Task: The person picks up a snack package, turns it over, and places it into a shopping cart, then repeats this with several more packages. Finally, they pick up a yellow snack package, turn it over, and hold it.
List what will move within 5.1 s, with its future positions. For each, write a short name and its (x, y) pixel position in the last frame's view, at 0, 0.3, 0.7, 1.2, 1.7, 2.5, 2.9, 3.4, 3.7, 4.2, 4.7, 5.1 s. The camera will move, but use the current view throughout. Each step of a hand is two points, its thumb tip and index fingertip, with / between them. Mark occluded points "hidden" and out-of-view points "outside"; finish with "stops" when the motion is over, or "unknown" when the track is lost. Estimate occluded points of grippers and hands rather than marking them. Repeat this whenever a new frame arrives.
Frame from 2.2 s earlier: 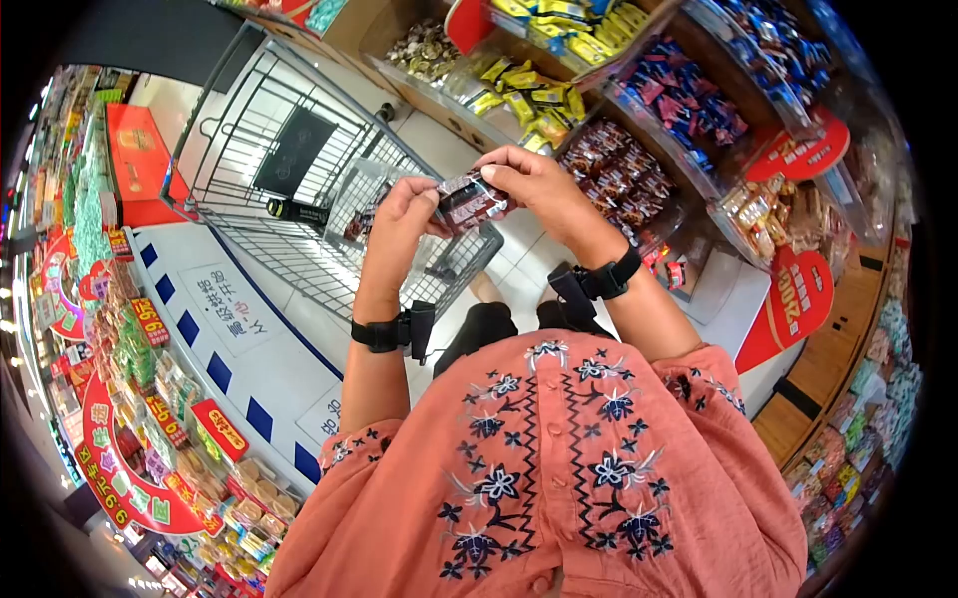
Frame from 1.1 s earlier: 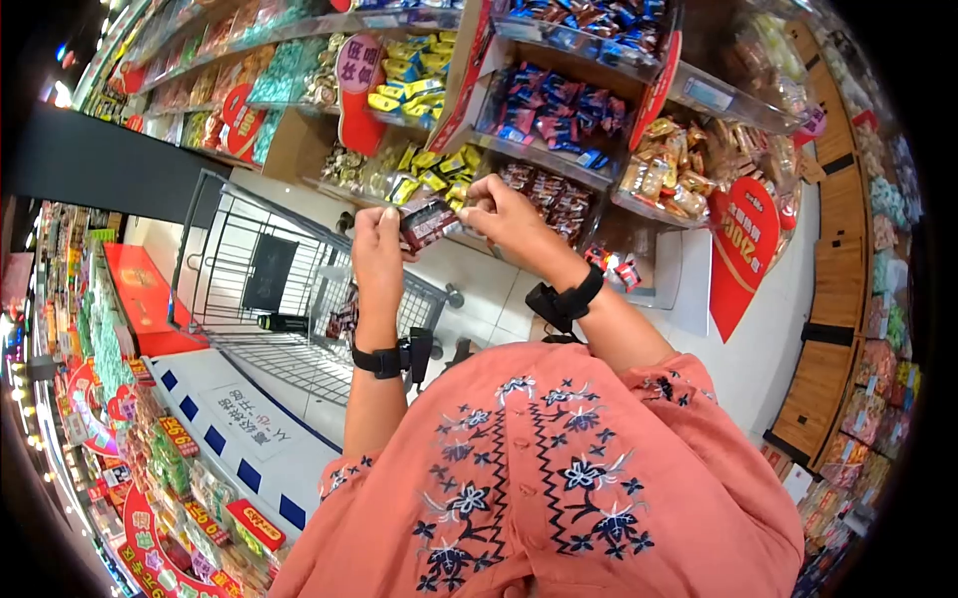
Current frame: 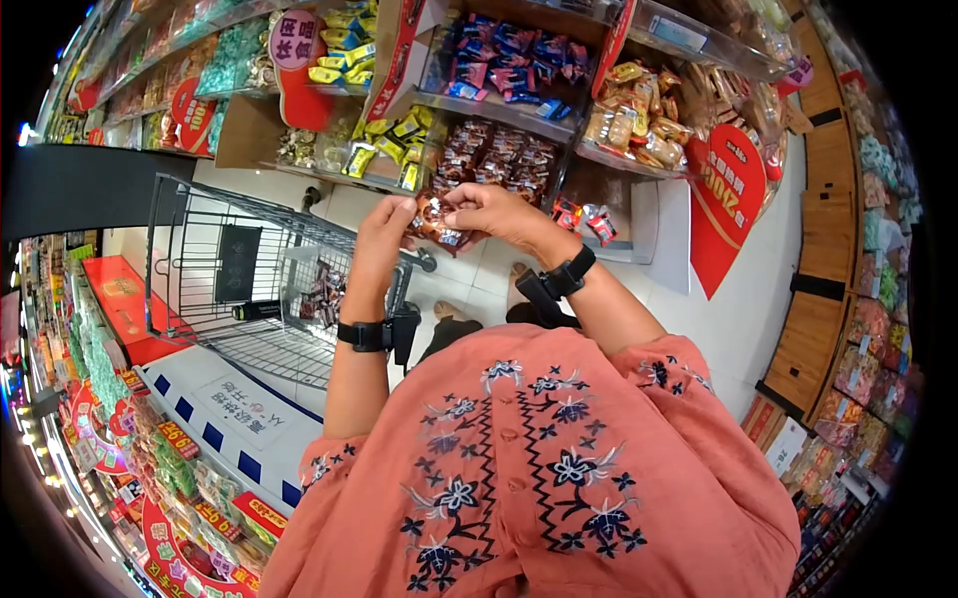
brown cookie packet: (440, 220) (492, 168) (515, 184) hidden hidden hidden hidden hidden hidden hidden hidden hidden
brown cookie packet: hidden hidden hidden hidden hidden (307, 303) (289, 289) (288, 270) (314, 251) (357, 220) (386, 210) (394, 191)
left hand: (410, 202)/(418, 208) (365, 230)/(373, 232) (348, 272)/(357, 275) (283, 283)/(290, 284) (299, 303)/(300, 307) (327, 292)/(313, 287) (288, 287)/(293, 283) (264, 274)/(283, 263) (278, 255)/(299, 246) (317, 217)/(319, 223) (348, 203)/(356, 201) (362, 210)/(363, 201)
right hand: (447, 217)/(442, 208) (495, 174)/(501, 163) (525, 187)/(521, 176) (443, 181)/(445, 176) (333, 288)/(333, 284) (348, 292)/(348, 292) (335, 282)/(337, 283) (301, 251)/(307, 254) (337, 230)/(341, 235) (386, 203)/(391, 208) (413, 194)/(416, 199) (430, 184)/(425, 182)

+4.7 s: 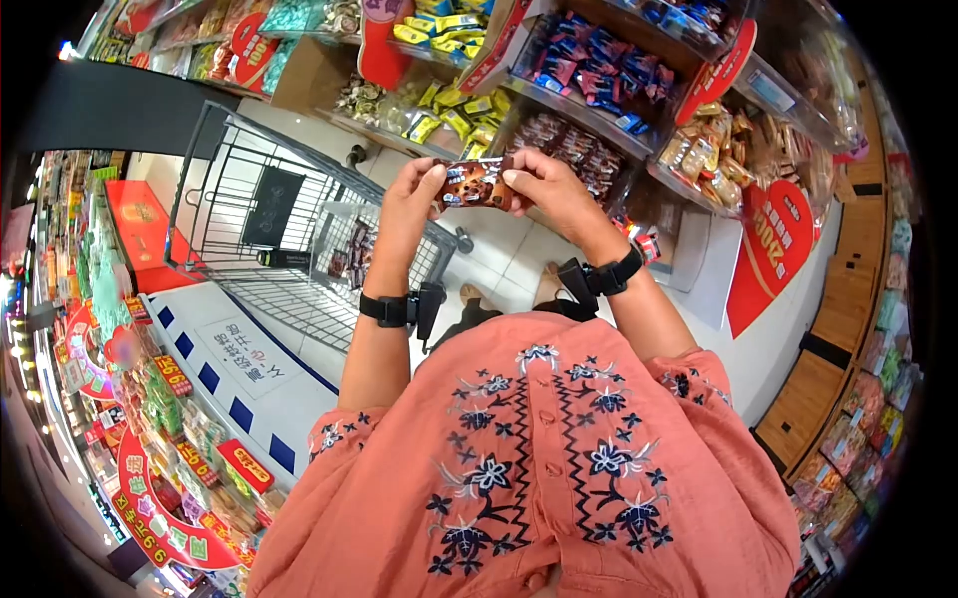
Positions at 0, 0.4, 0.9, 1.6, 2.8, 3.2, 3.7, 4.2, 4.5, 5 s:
brown cookie packet: (476, 184) (490, 167) (499, 167) (582, 188) hidden hidden hidden hidden hidden hidden
brown cookie packet: hidden hidden hidden hidden hidden hidden (362, 240) (346, 233) (330, 232) (339, 224)
left hand: (438, 167)/(443, 168) (453, 178)/(455, 169) (465, 188)/(467, 179) (448, 209)/(446, 202) (353, 255)/(357, 256) (361, 252)/(357, 249) (383, 246)/(368, 228) (345, 232)/(348, 229) (315, 233)/(328, 226) (312, 231)/(327, 227)
right hand: (508, 175)/(509, 181) (527, 169)/(522, 166) (538, 183)/(531, 173) (583, 172)/(579, 172) (477, 204)/(474, 207) (394, 254)/(394, 260) (391, 251)/(390, 255) (387, 245)/(387, 250) (351, 230)/(356, 233) (361, 201)/(363, 207)

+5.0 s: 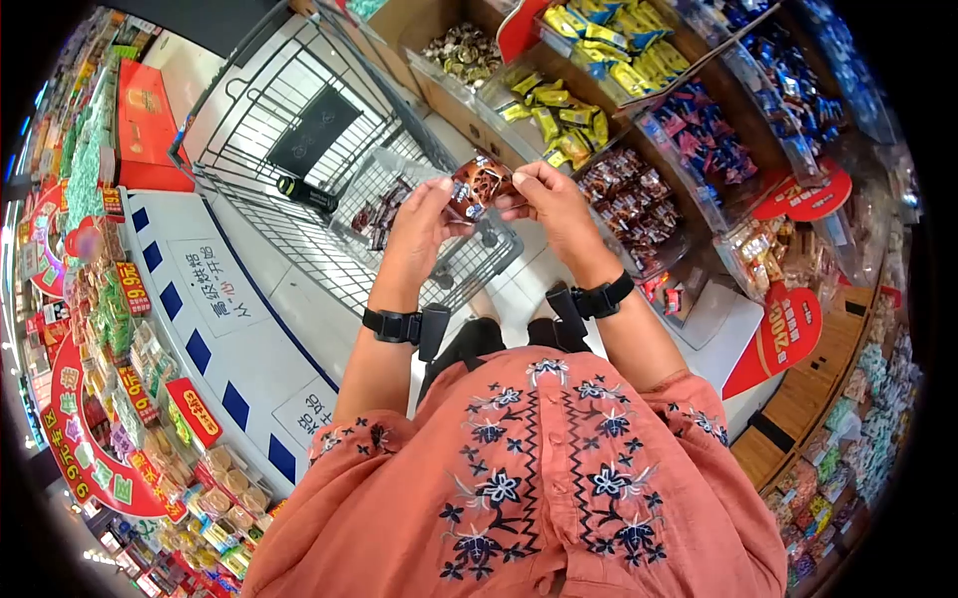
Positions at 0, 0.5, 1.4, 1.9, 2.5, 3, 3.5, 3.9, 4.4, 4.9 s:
brown cookie packet: (479, 187) (497, 195) (523, 155) (514, 146) (507, 171) (535, 189) (553, 209) (574, 205) (582, 223) (599, 242)
left hand: (446, 182)/(457, 184) (452, 172)/(462, 186) (485, 164)/(484, 176) (469, 160)/(468, 167) (473, 143)/(483, 152) (498, 149)/(507, 163) (526, 164)/(531, 183) (539, 199)/(536, 209) (562, 210)/(555, 204) (598, 225)/(588, 218)
right hand: (520, 174)/(513, 180) (543, 178)/(535, 184) (573, 148)/(562, 156) (558, 164)/(555, 177) (549, 185)/(544, 192) (582, 179)/(575, 184) (594, 194)/(585, 197) (622, 202)/(609, 204) (622, 218)/(609, 219) (617, 251)/(605, 240)

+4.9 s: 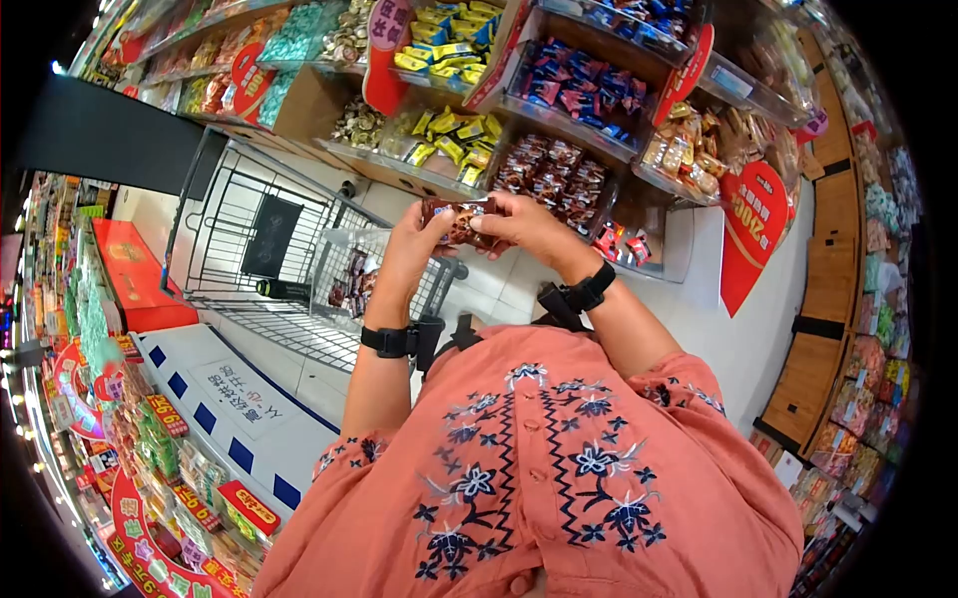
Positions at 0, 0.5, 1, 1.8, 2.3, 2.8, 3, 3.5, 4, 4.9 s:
brown cookie packet: (463, 223) (558, 187) (590, 172) hidden hidden hidden hidden hidden hidden hidden
brown cookie packet: hidden hidden hidden hidden (376, 281) (376, 281) (376, 281) (387, 286) (371, 285) (391, 211)
left hand: (448, 209)/(449, 208) (424, 207)/(427, 210) (407, 231)/(411, 236) (345, 265)/(354, 269) (351, 289)/(354, 295) (373, 287)/(359, 281) (380, 282)/(360, 276) (393, 289)/(374, 279) (372, 277)/(366, 274) (348, 211)/(346, 202)
right hand: (476, 221)/(473, 219) (565, 183)/(565, 185) (595, 161)/(594, 166) (491, 188)/(488, 193) (410, 258)/(412, 262) (409, 280)/(412, 285) (412, 280)/(414, 286) (412, 277)/(414, 282) (412, 271)/(413, 277) (392, 190)/(383, 194)

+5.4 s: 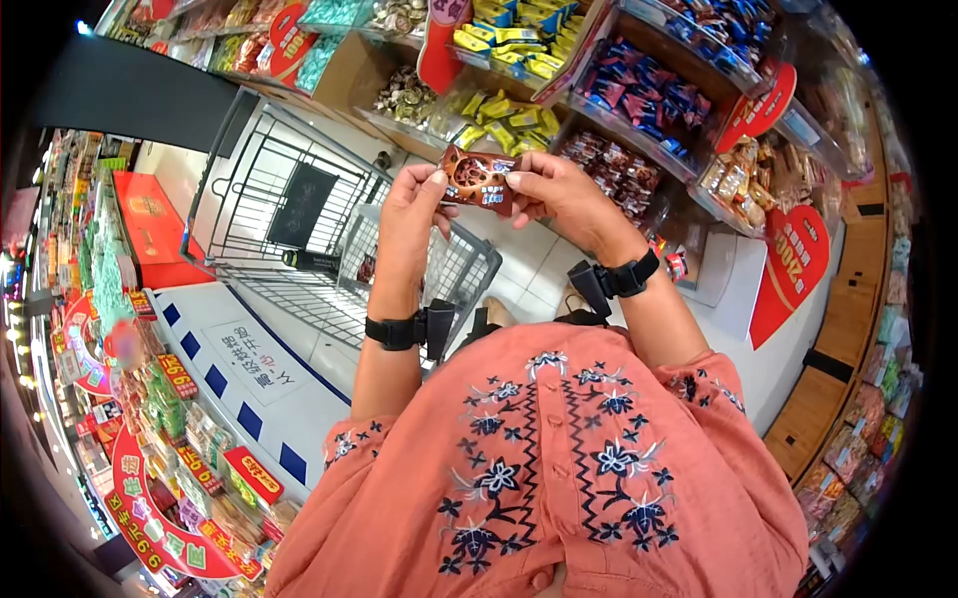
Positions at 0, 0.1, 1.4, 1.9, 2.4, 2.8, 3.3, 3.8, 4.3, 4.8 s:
brown cookie packet: (477, 179) (484, 180) (509, 191) (516, 208) (566, 187) (591, 194) (593, 206) (622, 206) (617, 179) hidden
left hand: (441, 173)/(444, 175) (445, 174)/(449, 177) (468, 186)/(480, 187) (511, 189)/(513, 158) (553, 173)/(548, 169) (578, 179)/(572, 175) (562, 178)/(553, 180) (530, 205)/(525, 208) (504, 226)/(502, 231) (417, 242)/(418, 247)
right hand: (512, 173)/(508, 182) (518, 173)/(521, 183) (544, 181)/(538, 185) (553, 197)/(540, 186) (600, 194)/(592, 186) (622, 194)/(614, 188) (617, 202)/(610, 196) (633, 195)/(632, 193) (624, 176)/(629, 176) (570, 205)/(568, 208)

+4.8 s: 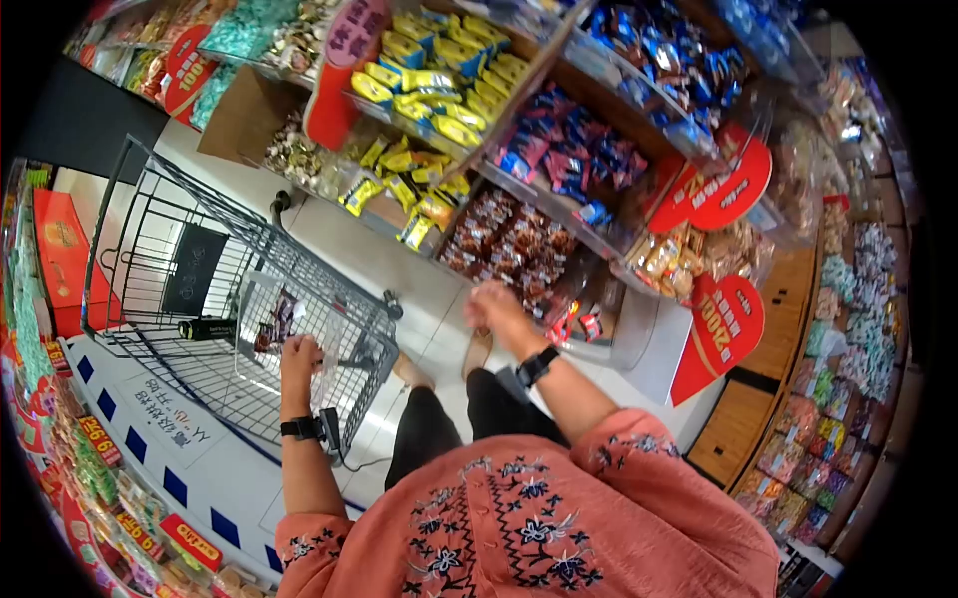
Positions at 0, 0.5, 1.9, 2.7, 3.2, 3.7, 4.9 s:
brown cookie packet: hidden hidden (275, 350) (345, 384) (421, 354) (430, 347) (458, 342)
left hand: (308, 336)/(310, 337) (283, 345)/(287, 349) (273, 343)/(279, 350) (341, 381)/(348, 364) (409, 372)/(398, 342) (384, 332)/(396, 324) (414, 315)/(419, 317)
right hand: (475, 293)/(472, 296) (355, 346)/(355, 350) (341, 351)/(339, 355) (368, 354)/(376, 355) (461, 306)/(413, 320) (452, 339)/(428, 310) (485, 318)/(476, 326)

